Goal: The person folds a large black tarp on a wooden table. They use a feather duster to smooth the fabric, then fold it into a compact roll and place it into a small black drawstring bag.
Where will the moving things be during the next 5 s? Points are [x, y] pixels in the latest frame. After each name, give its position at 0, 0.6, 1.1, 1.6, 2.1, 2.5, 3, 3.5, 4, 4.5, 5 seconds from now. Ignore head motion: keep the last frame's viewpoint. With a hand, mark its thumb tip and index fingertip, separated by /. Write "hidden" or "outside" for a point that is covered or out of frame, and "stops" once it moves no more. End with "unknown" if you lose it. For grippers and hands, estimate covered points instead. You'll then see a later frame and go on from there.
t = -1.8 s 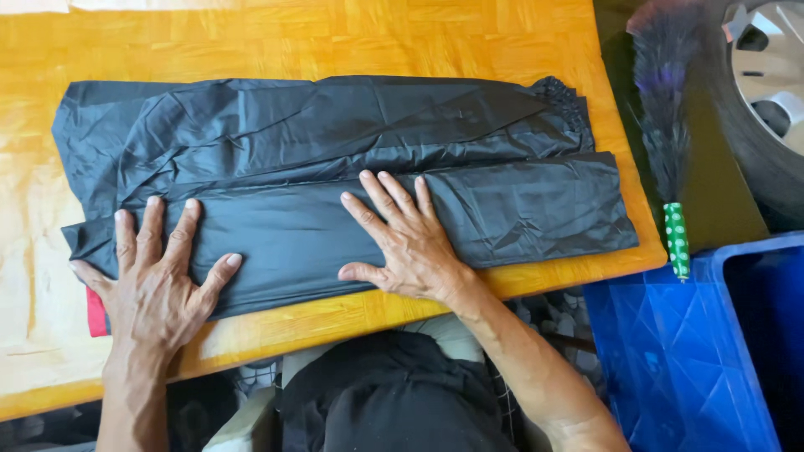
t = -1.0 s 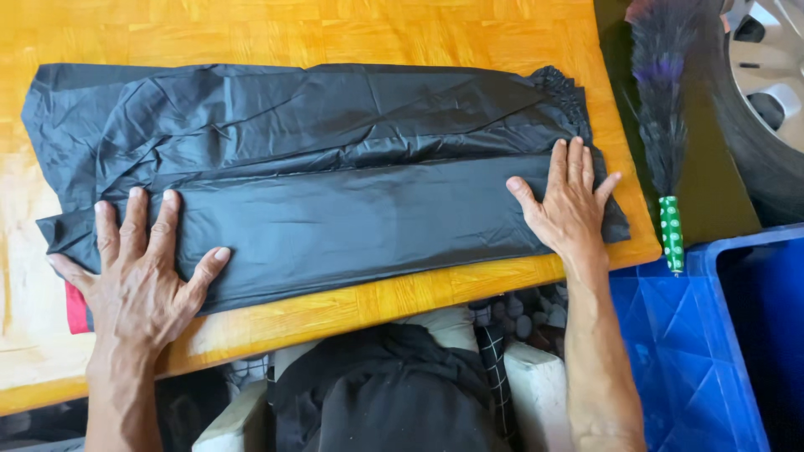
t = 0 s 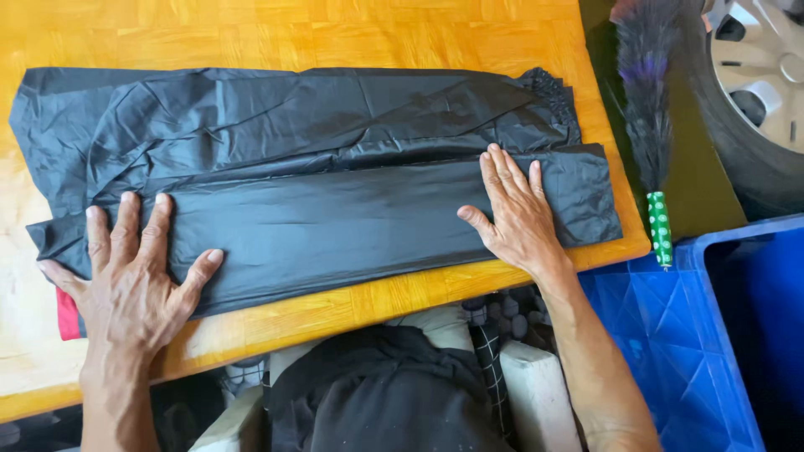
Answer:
black waterproof tarp-like garment with red trim: [319, 186] [315, 186] [319, 184] [321, 181] [326, 180] [326, 175] [330, 174] [319, 175] [317, 176] [325, 176] [285, 200]
left hand: [217, 251]/[163, 197] [216, 250]/[165, 195] [217, 254]/[164, 197] [215, 250]/[161, 194] [395, 237]/[372, 175] [312, 232]/[254, 182] [196, 236]/[106, 196] [310, 245]/[276, 189] [351, 263]/[337, 212] [346, 264]/[332, 215] [330, 266]/[319, 221]
right hand: [461, 212]/[484, 156] [546, 174]/[595, 131] [477, 218]/[495, 151] [429, 215]/[451, 144] [388, 231]/[398, 173] [384, 231]/[397, 172] [385, 232]/[396, 173] [378, 248]/[398, 171] [368, 94]/[357, 65] [370, 98]/[356, 65] [402, 210]/[389, 204]

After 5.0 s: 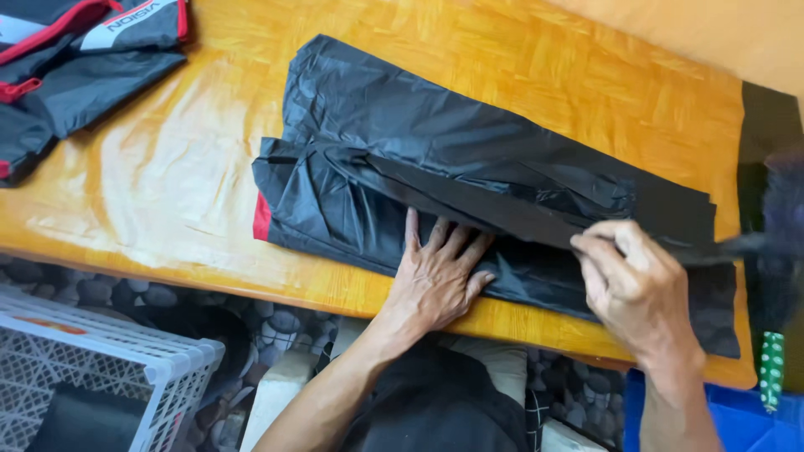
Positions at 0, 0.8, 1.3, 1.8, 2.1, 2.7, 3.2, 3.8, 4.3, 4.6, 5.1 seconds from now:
black waterproof tarp-like garment with red trim: [477, 203] [478, 201] [481, 192] [482, 202] [481, 204] [504, 200] [509, 198] [502, 201] [502, 197] [497, 198] [501, 209]
left hand: [492, 272]/[493, 231] [455, 286]/[422, 255] [528, 247]/[545, 208] [534, 264]/[538, 219] [532, 265]/[541, 217] [535, 267]/[542, 216] [464, 245]/[440, 180] [411, 202]/[374, 157] [408, 210]/[374, 154] [410, 214]/[373, 154] [544, 274]/[546, 211]
right hand: [584, 250]/[577, 240] [502, 256]/[522, 208] [495, 264]/[530, 210] [554, 268]/[598, 224] [610, 278]/[668, 246] [539, 253]/[565, 212] [538, 254]/[563, 213] [528, 268]/[564, 213] [524, 270]/[565, 212] stops

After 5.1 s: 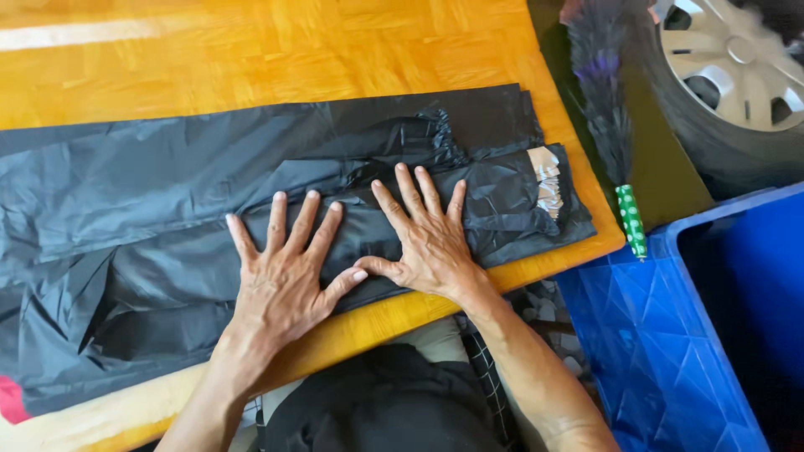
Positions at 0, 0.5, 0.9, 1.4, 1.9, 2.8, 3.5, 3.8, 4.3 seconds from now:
black waterproof tarp-like garment with red trim: [291, 226] [309, 223] [292, 222] [293, 218] [291, 221] [289, 220] [288, 215] [292, 218] [296, 217]
left hand: [362, 273]/[337, 205] [375, 315]/[354, 215] [375, 309]/[352, 222] [377, 307]/[351, 218] [402, 299]/[395, 216] [400, 298]/[390, 214] [392, 290]/[349, 198] [282, 278]/[215, 217] [236, 269]/[169, 228]
right hand: [358, 263]/[374, 182] [425, 226]/[444, 163] [426, 228]/[446, 167] [430, 234]/[449, 173] [424, 234]/[444, 172] [473, 192]/[519, 149] [354, 245]/[366, 190] [348, 249]/[360, 190] [338, 269]/[363, 190]

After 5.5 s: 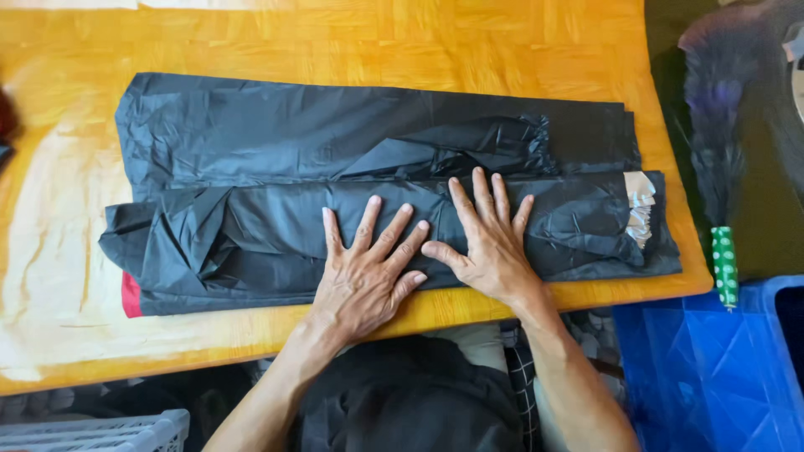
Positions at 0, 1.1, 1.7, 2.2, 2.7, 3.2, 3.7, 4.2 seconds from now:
left hand: [425, 276]/[427, 226] [462, 297]/[460, 211] [454, 290]/[457, 219] [454, 301]/[447, 223] [438, 300]/[435, 222] [377, 295]/[354, 205] [300, 240]/[255, 173] [284, 241]/[245, 193]
right hand: [425, 247]/[453, 183] [461, 236]/[467, 228] [463, 241]/[495, 183] [460, 241]/[495, 182] [444, 243]/[471, 178] [428, 245]/[452, 182] stops

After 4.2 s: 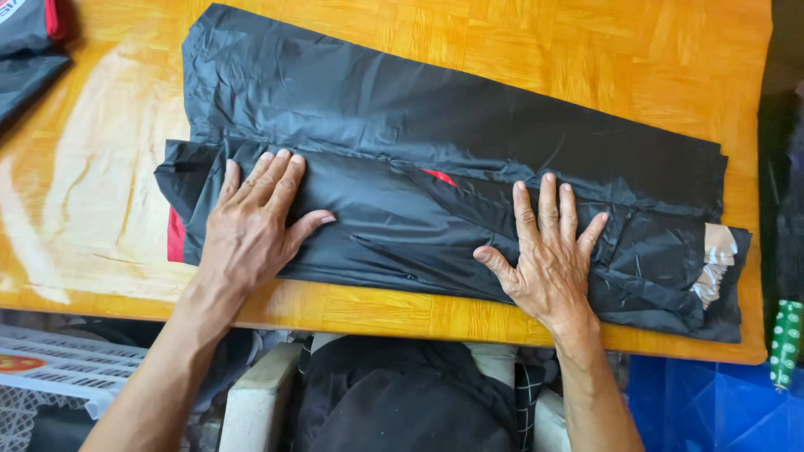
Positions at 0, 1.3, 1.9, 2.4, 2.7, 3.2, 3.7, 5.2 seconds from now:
black waterproof tarp-like garment with red trim: [442, 181] [441, 183] [441, 189] [437, 237] [440, 241] [449, 237] [443, 243] [437, 241]
left hand: [332, 216]/[302, 158] [487, 303]/[495, 234] [485, 303]/[488, 240] [474, 310]/[462, 305] [478, 295]/[495, 279] [506, 311]/[547, 272] [523, 311]/[547, 283] [553, 301]/[572, 242]
right hand: [478, 251]/[518, 186] [508, 213]/[525, 154] [543, 152]/[544, 150] [507, 276]/[501, 270] [498, 295]/[505, 276] [585, 301]/[593, 282] [605, 238]/[648, 198] [546, 259]/[595, 202]

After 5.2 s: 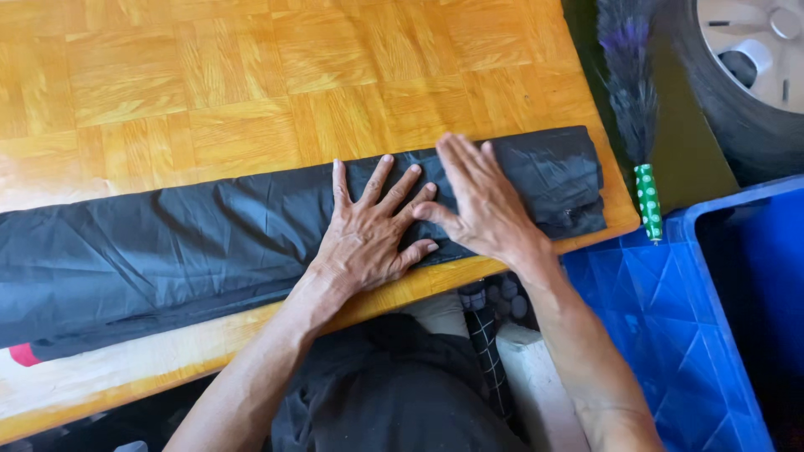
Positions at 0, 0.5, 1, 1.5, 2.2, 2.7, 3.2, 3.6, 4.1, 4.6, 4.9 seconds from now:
black waterproof tarp-like garment with red trim: [306, 236] [301, 236] [297, 236] [292, 238] [288, 237] [293, 237] [300, 236] [302, 236] [299, 241] [306, 240] [308, 241]
left hand: [435, 247]/[432, 188] [433, 247]/[431, 185] [432, 251]/[427, 186] [381, 279]/[343, 186] [324, 284]/[260, 198] [306, 282]/[240, 245] [221, 235]/[154, 190] [211, 246]/[155, 192] [150, 237]/[124, 222] [157, 252]/[105, 208] [161, 261]/[101, 214]
right hand: [410, 213]/[436, 144] [475, 171]/[543, 129] [411, 179]/[424, 128] [384, 209]/[406, 154] [308, 248]/[324, 163] [252, 240]/[250, 182] [247, 255]/[253, 185] [188, 256]/[196, 183] [182, 345]/[168, 218] [190, 351]/[160, 239] [131, 324]/[142, 233]

